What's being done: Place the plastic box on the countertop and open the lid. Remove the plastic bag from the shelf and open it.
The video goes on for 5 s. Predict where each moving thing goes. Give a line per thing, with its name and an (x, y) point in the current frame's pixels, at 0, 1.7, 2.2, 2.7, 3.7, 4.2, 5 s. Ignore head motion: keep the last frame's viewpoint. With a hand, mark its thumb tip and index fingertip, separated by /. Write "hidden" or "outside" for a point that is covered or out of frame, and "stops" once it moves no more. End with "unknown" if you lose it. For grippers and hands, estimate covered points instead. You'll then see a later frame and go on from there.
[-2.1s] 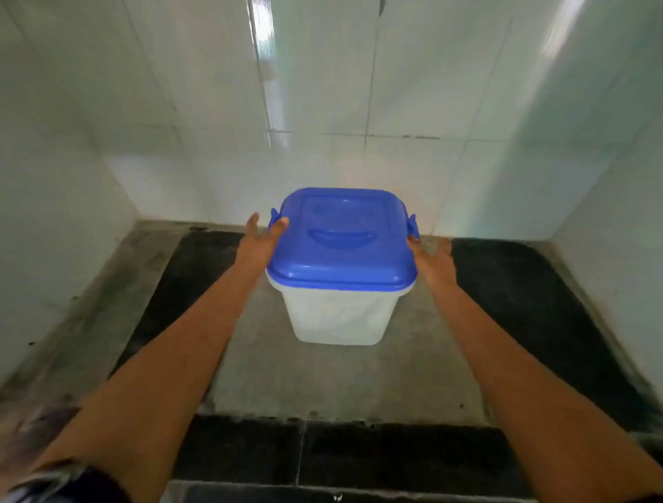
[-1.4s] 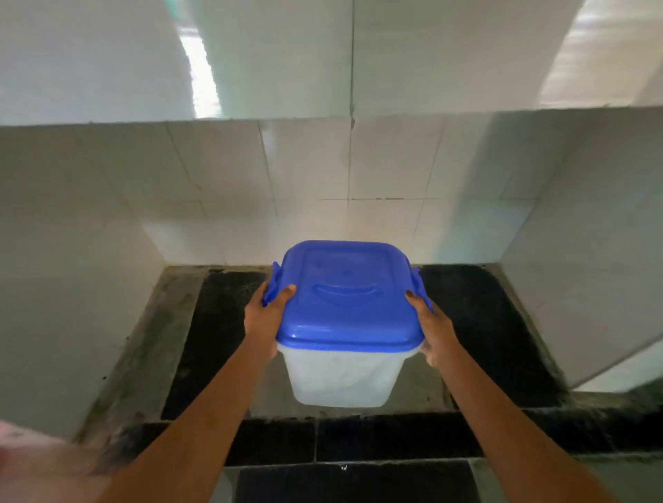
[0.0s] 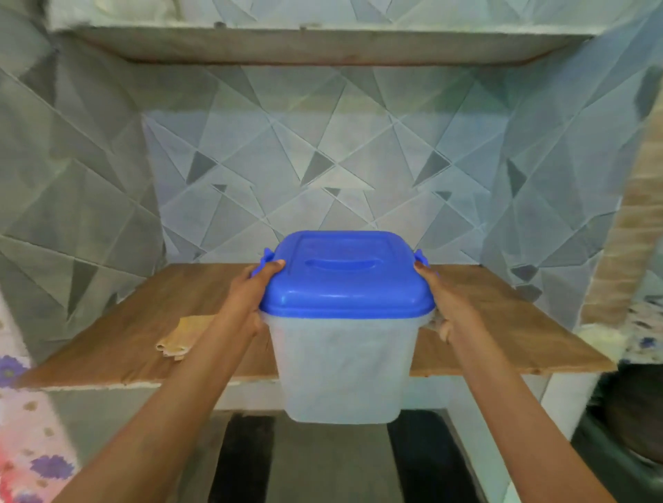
translucent plastic box: (344, 353) (353, 283) (354, 272) stops
blue plastic lid: (345, 271) (349, 246) (347, 245) (347, 245) (445, 177) (444, 282) (446, 264)
left hand: (283, 260)/(277, 259) (301, 225)/(299, 237) unknown
right hand: (412, 260)/(408, 258) (402, 225)/(401, 240) unknown

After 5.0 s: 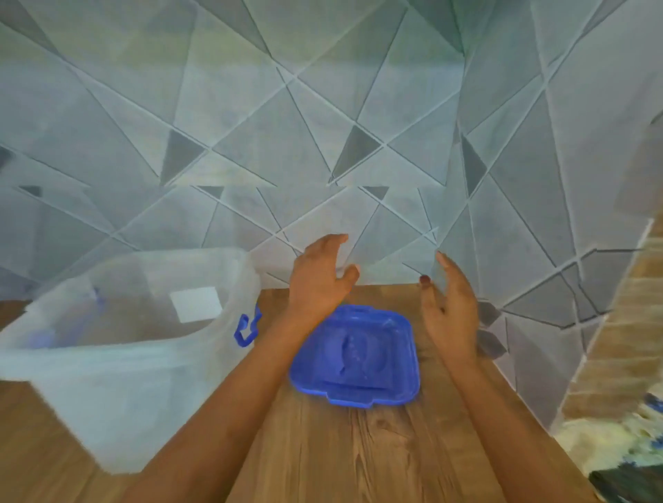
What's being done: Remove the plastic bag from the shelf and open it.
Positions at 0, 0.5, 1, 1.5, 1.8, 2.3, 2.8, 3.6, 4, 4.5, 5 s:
left hand: (358, 264)/(345, 236) outside outside outside outside outside unknown
right hand: (421, 278)/(433, 258) (77, 171)/(107, 139) outside outside outside outside outside outside outside outside/(18, 216) (60, 272)/(79, 275)

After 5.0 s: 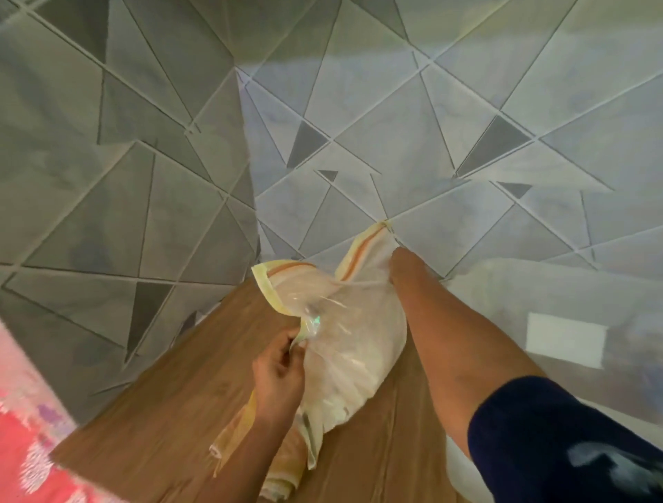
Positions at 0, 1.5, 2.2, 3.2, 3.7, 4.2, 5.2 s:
translucent plastic box: (565, 358) (548, 405) (613, 410) stops
clear zippered plastic bag: (342, 337) (432, 464) (432, 464) (361, 331) (360, 331) (344, 348) (341, 472)
left hand: (302, 339)/(317, 330) (493, 345)/(480, 295) (345, 277)/(344, 273) (382, 240)/(378, 243) (383, 244)/(378, 248) (384, 262)/(370, 271) (342, 297)/(320, 304)
right hand: (399, 265)/(400, 268) outside (423, 267)/(436, 248) (387, 247)/(386, 247) (394, 241)/(396, 239) (378, 277)/(371, 277) (344, 356)/(347, 348)

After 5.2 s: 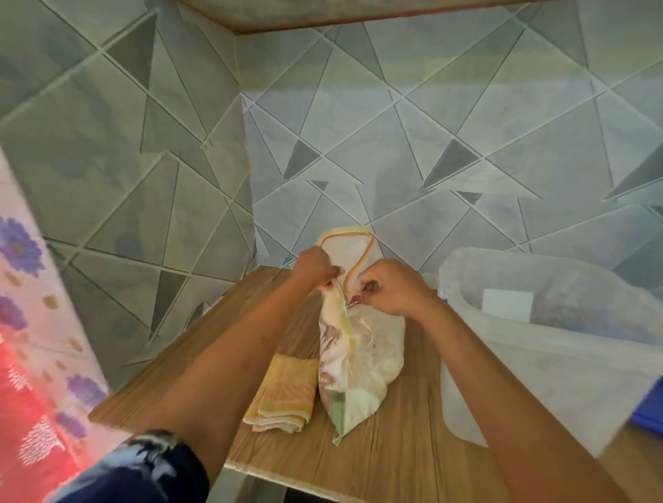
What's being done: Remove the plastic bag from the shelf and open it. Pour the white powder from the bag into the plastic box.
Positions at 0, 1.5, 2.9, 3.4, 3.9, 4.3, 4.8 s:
clear zippered plastic bag: (357, 337) (357, 325) (354, 285) (379, 196) (494, 147) (509, 179) (572, 188)
left hand: (341, 270)/(326, 273) (344, 324)/(333, 322) (313, 253)/(320, 254) (287, 126)/(291, 123) outside outside/(458, 0) (563, 8)/(563, 12)
right hand: (349, 300)/(350, 296) (336, 278)/(338, 269) (357, 232)/(366, 235) (442, 151)/(452, 156) (574, 176)/(572, 182) (585, 258)/(603, 264) (635, 282)/(634, 295)

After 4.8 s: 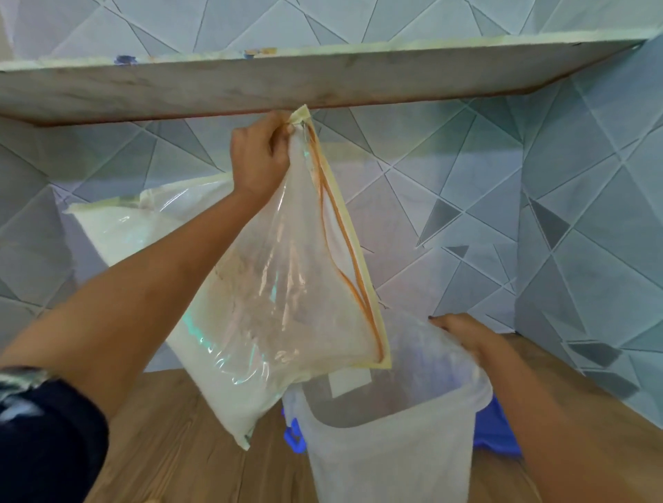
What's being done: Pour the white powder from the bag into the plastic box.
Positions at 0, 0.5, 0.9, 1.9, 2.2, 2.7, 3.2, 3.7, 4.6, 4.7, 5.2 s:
clear zippered plastic bag: (259, 285) (303, 298) (303, 296) (294, 306) (302, 295) (322, 278) (334, 286) (339, 300) (340, 276) (349, 281) (361, 298)
left hand: (281, 125)/(288, 127) (394, 185)/(400, 185) (394, 199)/(401, 198) (181, 205)/(191, 217) (199, 179)/(205, 195) (246, 128)/(249, 149) (295, 132)/(295, 149) (339, 153)/(337, 165) (250, 223)/(256, 226) (263, 219)/(269, 222) (291, 241)/(296, 241)
right hand: (420, 322)/(429, 330) (412, 283)/(421, 265) (394, 233)/(394, 226) (369, 232)/(372, 229) (386, 234)/(387, 229) (420, 228)/(419, 232) (438, 240)/(452, 226) (358, 185)/(361, 192) (402, 146)/(403, 160) (415, 152)/(416, 163) (419, 153)/(425, 165)

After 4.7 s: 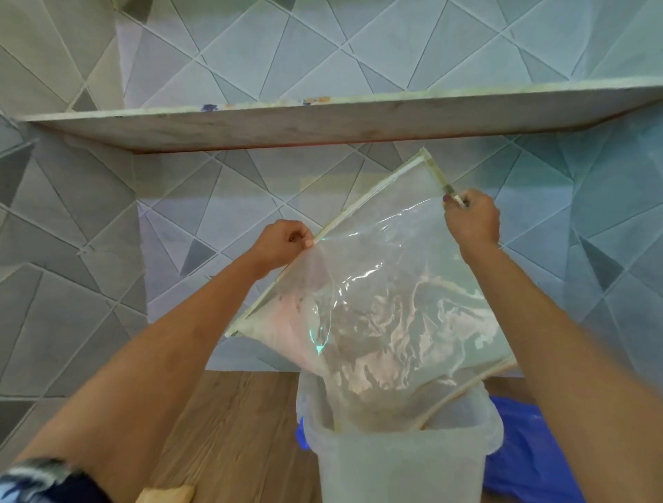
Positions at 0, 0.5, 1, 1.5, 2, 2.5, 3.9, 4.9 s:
clear zippered plastic bag: (378, 306) (388, 322) (396, 322) (417, 311) (424, 310) (416, 314) (430, 310) (434, 307)
left hand: (306, 243)/(311, 246) (329, 264)/(333, 265) (275, 315)/(283, 314) (292, 250)/(300, 249) (303, 235)/(310, 240) (308, 239)/(315, 241) (311, 262)/(306, 239) (327, 252)/(323, 249)
right hand: (448, 192)/(448, 202) (451, 193)/(457, 204) (455, 192)/(458, 203) (504, 190)/(501, 203) (523, 195)/(515, 207) (418, 211)/(423, 210) (425, 201)/(429, 202) (426, 192)/(431, 191)

